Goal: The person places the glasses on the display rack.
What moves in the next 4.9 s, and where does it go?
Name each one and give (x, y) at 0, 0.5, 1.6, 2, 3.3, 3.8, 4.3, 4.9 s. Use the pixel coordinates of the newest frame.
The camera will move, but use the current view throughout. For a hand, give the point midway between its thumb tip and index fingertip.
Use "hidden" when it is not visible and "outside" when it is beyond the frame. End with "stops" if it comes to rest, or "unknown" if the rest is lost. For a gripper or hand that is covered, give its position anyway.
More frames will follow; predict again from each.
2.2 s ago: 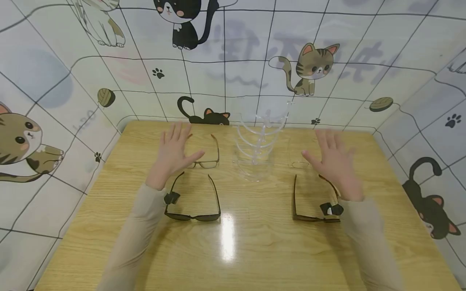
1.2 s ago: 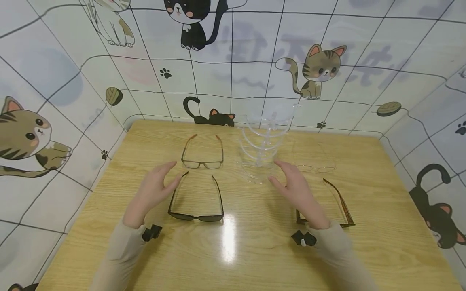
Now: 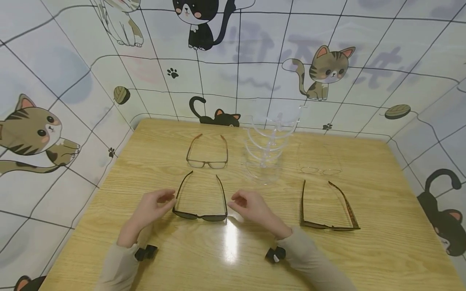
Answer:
black sunglasses: (199, 216) (199, 216) (203, 210) (212, 207) (252, 197) (259, 188) (263, 173) (265, 162)
left hand: (178, 197) (179, 205) (181, 198) (189, 195) (230, 182) (238, 174) (244, 161) (246, 150)
right hand: (232, 203) (227, 213) (232, 201) (242, 199) (282, 193) (286, 186) (289, 172) (290, 161)

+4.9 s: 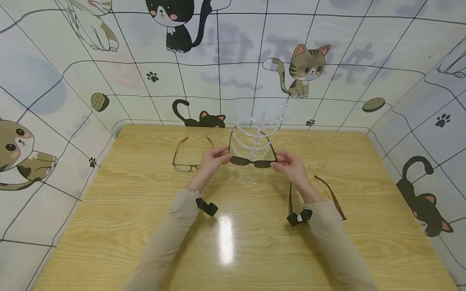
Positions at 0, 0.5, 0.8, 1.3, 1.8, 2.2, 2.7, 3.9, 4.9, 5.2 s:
left hand: (233, 151) (233, 150) (232, 151) (232, 152) (233, 153) (228, 152) (217, 157) (184, 164) (167, 165) (168, 164)
right hand: (276, 158) (275, 156) (274, 157) (273, 158) (275, 158) (278, 159) (279, 163) (250, 171) (222, 169) (217, 168)

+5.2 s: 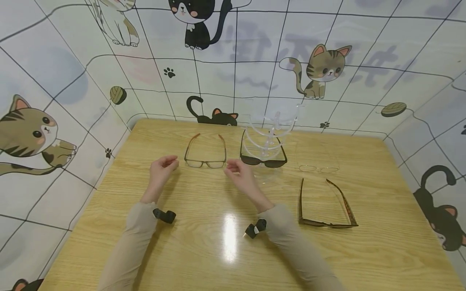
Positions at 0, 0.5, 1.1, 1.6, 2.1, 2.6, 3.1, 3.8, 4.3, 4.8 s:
gray-framed eyeglasses with orange temple tips: (205, 162) (205, 162) (203, 162) (200, 162) (195, 165) (199, 171) (210, 179) (227, 189) (242, 191) (255, 189)
left hand: (180, 159) (183, 155) (186, 154) (182, 154) (175, 155) (178, 160) (188, 169) (205, 177) (220, 176) (234, 173)
right hand: (228, 166) (225, 163) (226, 158) (224, 159) (221, 161) (226, 167) (239, 175) (258, 188) (272, 193) (287, 193)

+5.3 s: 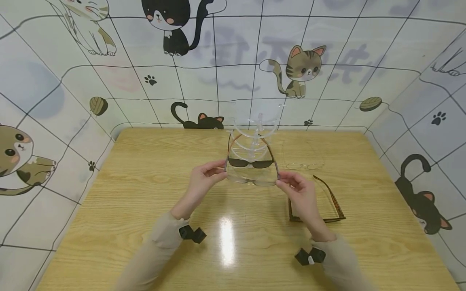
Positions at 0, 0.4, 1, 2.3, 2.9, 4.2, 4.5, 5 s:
gray-framed eyeglasses with orange temple tips: (251, 179) (254, 168) (254, 156) (252, 152) stops
left hand: (229, 168) (233, 158) (234, 148) (233, 144) (233, 145) (235, 168) (240, 175) (251, 186)
right hand: (281, 179) (282, 165) (281, 151) (277, 148) (278, 148) (301, 169) (306, 177) (318, 191)

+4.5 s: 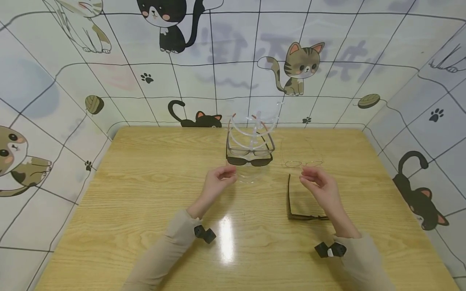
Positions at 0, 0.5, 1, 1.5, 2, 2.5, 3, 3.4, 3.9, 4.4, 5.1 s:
brown tortoiseshell sunglasses: (315, 217) (315, 217) (315, 217) (315, 217) (315, 217) (316, 217) (316, 217) (316, 218) (317, 214) (318, 209) (322, 200)
left hand: (239, 173) (250, 184) (265, 192) (281, 201) (288, 204) (291, 203) (293, 202) (293, 201) (292, 194) (291, 187) (292, 180)
right hand: (304, 175) (317, 189) (330, 196) (341, 201) (346, 204) (344, 204) (341, 204) (341, 205) (344, 204) (346, 200) (349, 189)

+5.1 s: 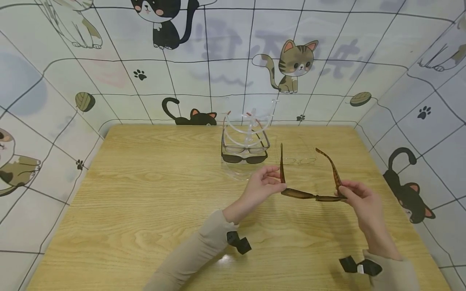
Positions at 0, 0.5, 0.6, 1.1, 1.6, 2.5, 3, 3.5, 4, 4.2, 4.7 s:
brown tortoiseshell sunglasses: (316, 196) (311, 191) (309, 191) (295, 187) (278, 173) (259, 145) (254, 135) (252, 134) stops
left hand: (287, 177) (280, 172) (278, 172) (263, 171) (245, 160) (230, 136) (228, 127) (227, 126) (226, 126) (226, 126) (224, 130)
right hand: (342, 185) (338, 178) (337, 177) (323, 170) (303, 156) (285, 132) (281, 124) stops

